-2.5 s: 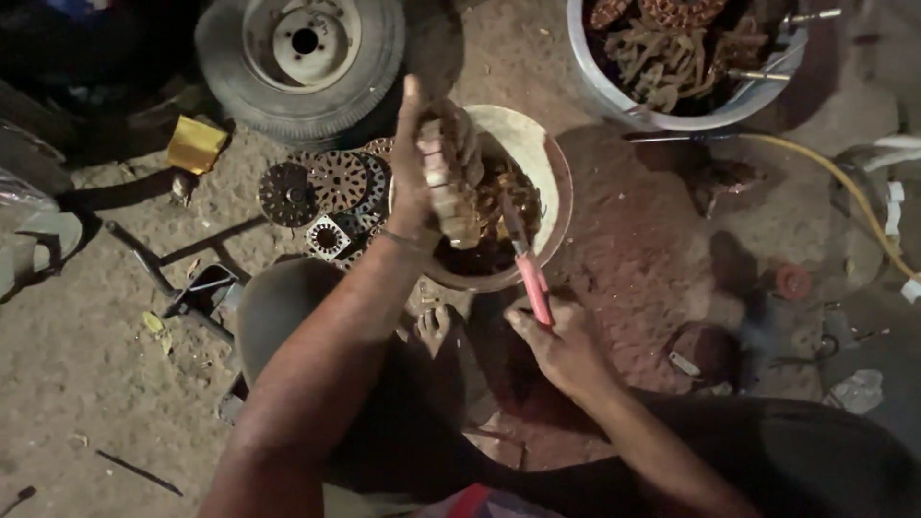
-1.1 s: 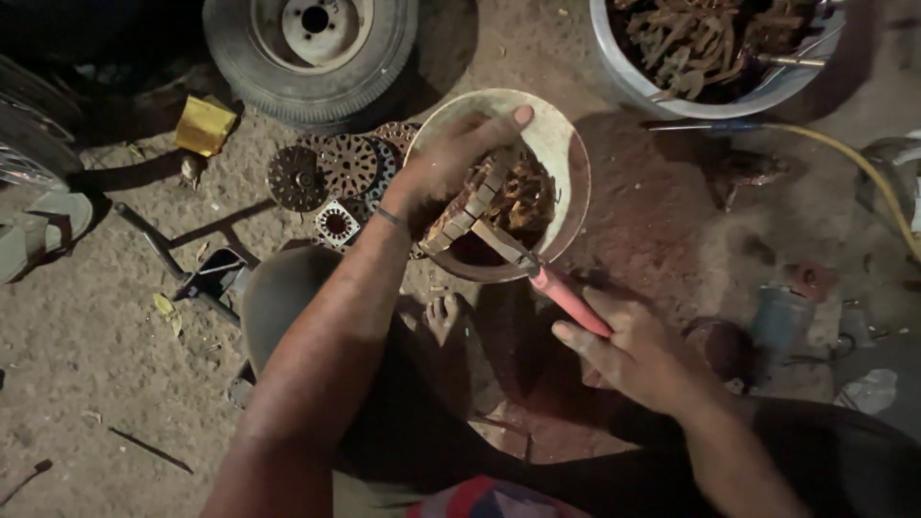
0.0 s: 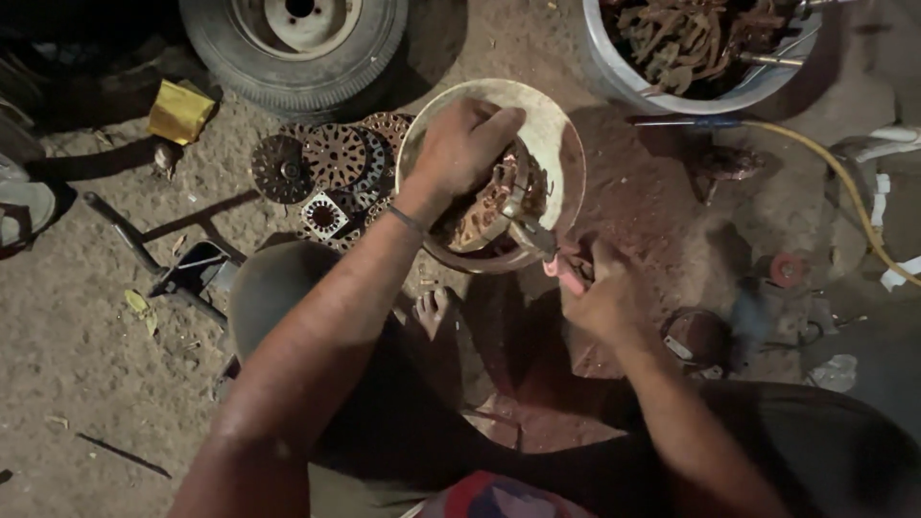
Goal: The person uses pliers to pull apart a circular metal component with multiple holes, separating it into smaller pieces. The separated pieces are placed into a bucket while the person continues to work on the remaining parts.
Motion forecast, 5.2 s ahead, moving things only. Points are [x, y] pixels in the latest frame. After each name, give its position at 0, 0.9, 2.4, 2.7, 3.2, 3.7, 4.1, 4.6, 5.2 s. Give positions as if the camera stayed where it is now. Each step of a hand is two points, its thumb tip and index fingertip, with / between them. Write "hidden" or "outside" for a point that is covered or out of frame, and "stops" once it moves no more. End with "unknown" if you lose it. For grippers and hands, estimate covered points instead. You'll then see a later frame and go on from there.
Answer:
pink-handled pliers: [551, 258] [519, 263] [546, 250] [514, 258] [532, 263] [544, 234] [564, 218] [519, 261] [535, 267]
round perforated metal stator: [489, 201] [491, 166] [448, 167] [460, 177] [471, 182] [483, 184] [491, 190] [495, 180] [503, 177]
left hand: [515, 113]/[506, 141] [443, 60]/[468, 114] [432, 34]/[469, 124] [467, 43]/[486, 131] [497, 73]/[500, 132] [485, 81]/[474, 113] [500, 86]/[467, 127] [456, 70]/[484, 127] [447, 87]/[499, 125]
right hand: [562, 268]/[587, 245] [498, 317]/[507, 317] [546, 308]/[569, 270] [525, 307]/[526, 301] [530, 321]/[531, 306] [544, 272]/[555, 259] [577, 257]/[591, 239] [509, 323]/[509, 341] [548, 342]/[538, 377]

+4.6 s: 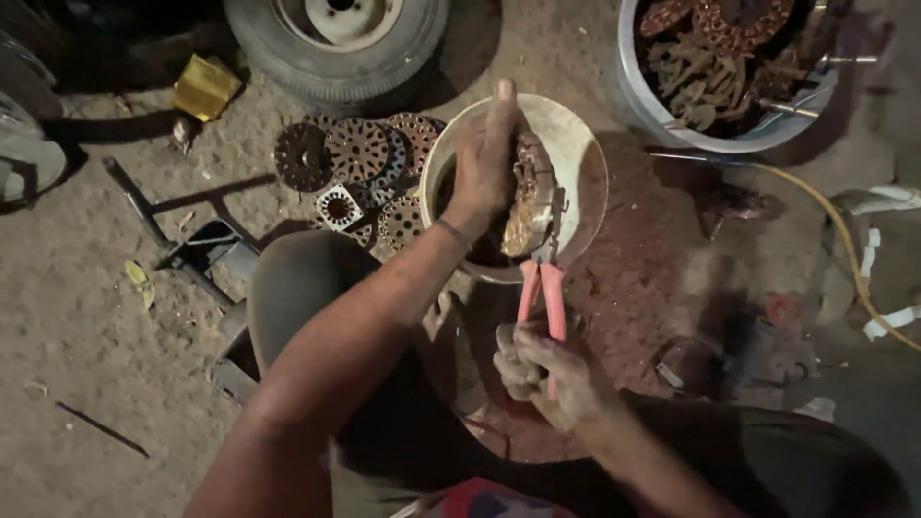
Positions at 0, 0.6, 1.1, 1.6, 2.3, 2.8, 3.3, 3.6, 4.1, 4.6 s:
pink-handled pliers: [543, 275] [565, 283] [589, 268] [571, 256] [569, 268] [558, 274] [576, 267] [610, 249] [540, 274] [559, 273]
round perforated metal stator: [528, 194] [535, 192] [497, 171] [506, 179] [513, 185] [515, 187] [492, 172] [501, 186] [501, 182] [497, 189]
left hand: [508, 85]/[522, 142] [493, 99]/[538, 142] [434, 72]/[497, 118] [459, 64]/[516, 137] [496, 71]/[516, 143] [507, 70]/[529, 135] [439, 59]/[502, 127] [470, 54]/[531, 149] [461, 51]/[526, 137] [496, 61]/[533, 137]
right hand: [527, 334]/[524, 352] [573, 357]/[558, 389] [550, 327]/[536, 328] [550, 299]/[563, 306] [562, 330]/[557, 276] [551, 332]/[542, 319] [561, 315]/[531, 326] [594, 299]/[563, 304] [532, 339]/[516, 320] [554, 338]/[547, 275]

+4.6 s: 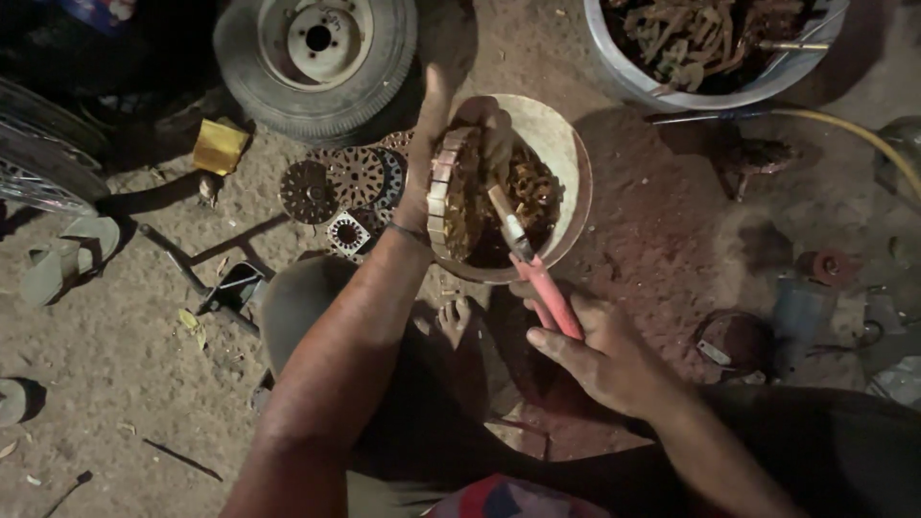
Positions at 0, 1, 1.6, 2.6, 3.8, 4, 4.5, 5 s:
pink-handled pliers: [531, 268] [559, 276] [547, 267] [571, 237] [527, 282] [521, 292] [535, 280] [521, 268]
round perforated metal stator: [456, 194] [479, 209] [478, 193] [511, 180] [492, 190] [476, 176] [464, 175] [466, 183]
left hand: [428, 73]/[480, 137] [511, 104]/[512, 166] [504, 96]/[519, 140] [474, 104]/[478, 131] [452, 117]/[498, 146] [426, 94]/[472, 145] [435, 86]/[486, 148] [459, 86]/[496, 144]
right hand: [532, 334]/[524, 270] [575, 337]/[588, 333] [554, 318]/[576, 258] [568, 281]/[588, 234] [522, 350]/[501, 297] [523, 366]/[497, 335] [543, 348]/[546, 320] [529, 319]/[532, 307]

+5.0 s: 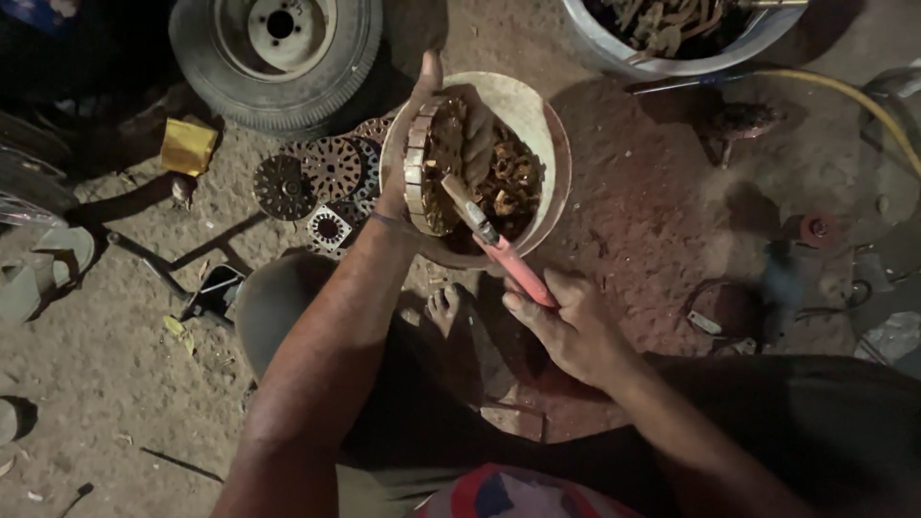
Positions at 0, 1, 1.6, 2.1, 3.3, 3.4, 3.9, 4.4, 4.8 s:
pink-handled pliers: [499, 250] [516, 253] [549, 213] [530, 249] [533, 244] [535, 247] [535, 234] [571, 247] [591, 219]
round perforated metal stator: [435, 165] [462, 173] [460, 160] [452, 171] [465, 170] [469, 173] [488, 156] [511, 149] [507, 152]
left hand: [418, 62]/[461, 122] [460, 71]/[475, 121] [430, 55]/[437, 123] [440, 54]/[464, 124] [455, 57]/[474, 126] [452, 66]/[475, 127] [477, 76]/[484, 97] [516, 125]/[509, 91] [503, 120]/[482, 114]
right hand: [509, 302]/[514, 289] [498, 304]/[513, 299] [546, 254]/[579, 243] [523, 297]/[539, 260] [532, 304]/[537, 282] [535, 308]/[538, 281] [522, 304]/[515, 267] [537, 296]/[540, 276] [585, 245]/[605, 206]

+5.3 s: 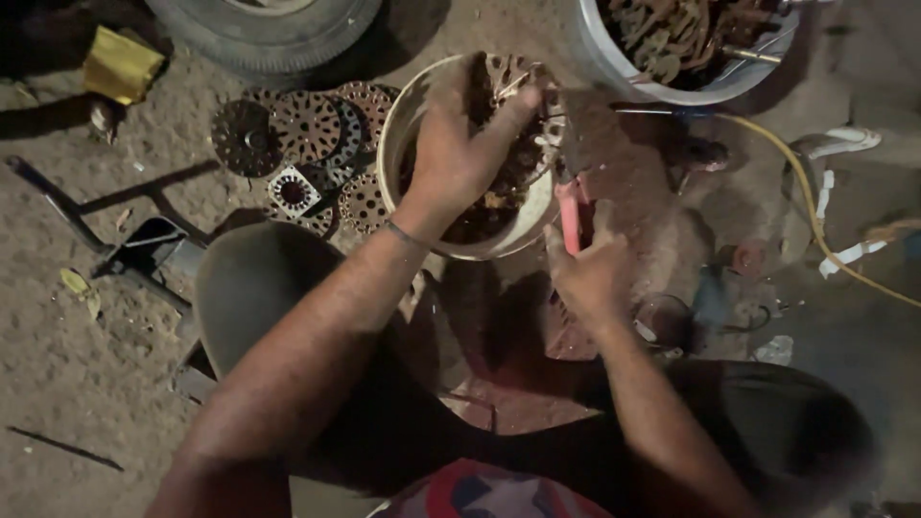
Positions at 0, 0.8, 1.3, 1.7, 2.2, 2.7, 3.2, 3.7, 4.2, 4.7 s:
pink-handled pliers: [568, 193] [569, 239] [565, 225] [570, 229] [574, 238] [562, 229] [572, 218] [574, 206] [532, 235] [548, 230]
round perforated metal stator: [508, 124] [566, 151] [553, 126] [557, 131] [547, 136] [524, 139] [539, 149] [516, 137] [518, 161] [517, 158]
left hand: [532, 112]/[490, 66] [562, 205]/[597, 139] [575, 207]/[573, 57] [577, 218]/[572, 56] [523, 88]/[548, 79] [545, 113]/[514, 72] [551, 123]/[527, 103] [505, 93]/[493, 85] [497, 122]/[538, 119] [507, 117]/[543, 114]
right hand: [549, 229]/[591, 208] [550, 307]/[535, 283] [545, 276]/[544, 236] [550, 272]/[563, 223] [538, 295]/[537, 247] [530, 255]/[546, 228] [563, 234]/[566, 221] [557, 232]/[596, 222] [511, 285]/[518, 270] [535, 270]/[539, 231]

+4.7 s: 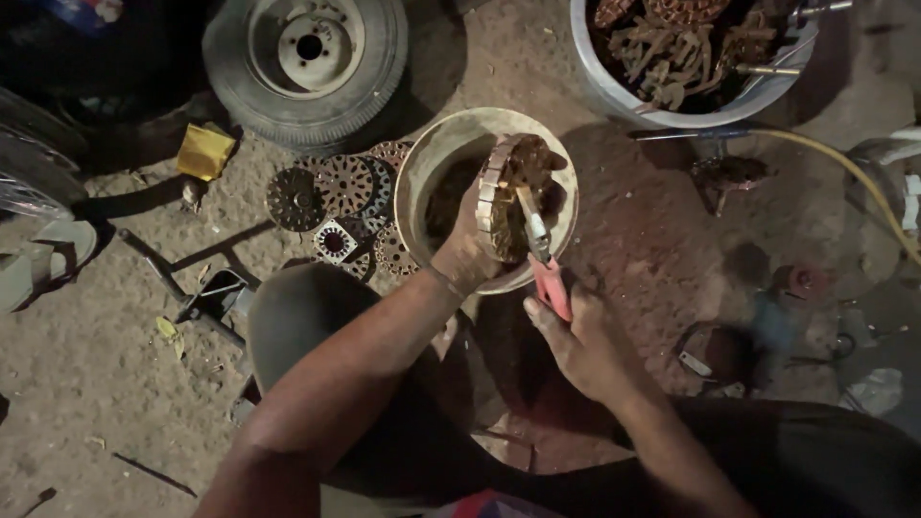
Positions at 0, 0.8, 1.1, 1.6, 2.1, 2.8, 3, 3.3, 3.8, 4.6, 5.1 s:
pink-handled pliers: [543, 262] [556, 261] [566, 268] [557, 245] [546, 252] [553, 260] [553, 252] [563, 253] [554, 277] [510, 295] [537, 262]
round perforated metal stator: [514, 197] [518, 173] [518, 178] [495, 186] [505, 187] [523, 196] [511, 182] [512, 166] [518, 178] [534, 197] [511, 181]
left hand: [500, 161]/[534, 155] [504, 118]/[504, 112] [523, 149]/[503, 116] [504, 157]/[471, 146] [472, 125]/[532, 144] [490, 142]/[550, 152] [495, 135]/[549, 122] [518, 161]/[543, 109] [534, 210]/[555, 141] [477, 158]/[534, 154] [464, 133]/[533, 122]
right hand: [530, 301]/[537, 263] [526, 307]/[531, 282] [535, 302]/[542, 279] [562, 271]/[583, 240] [531, 304]/[544, 270] [557, 313]/[548, 277] [550, 307]/[549, 263] [560, 295]/[581, 285] [547, 314]/[561, 276] [510, 366]/[484, 331] [533, 315]/[529, 281]

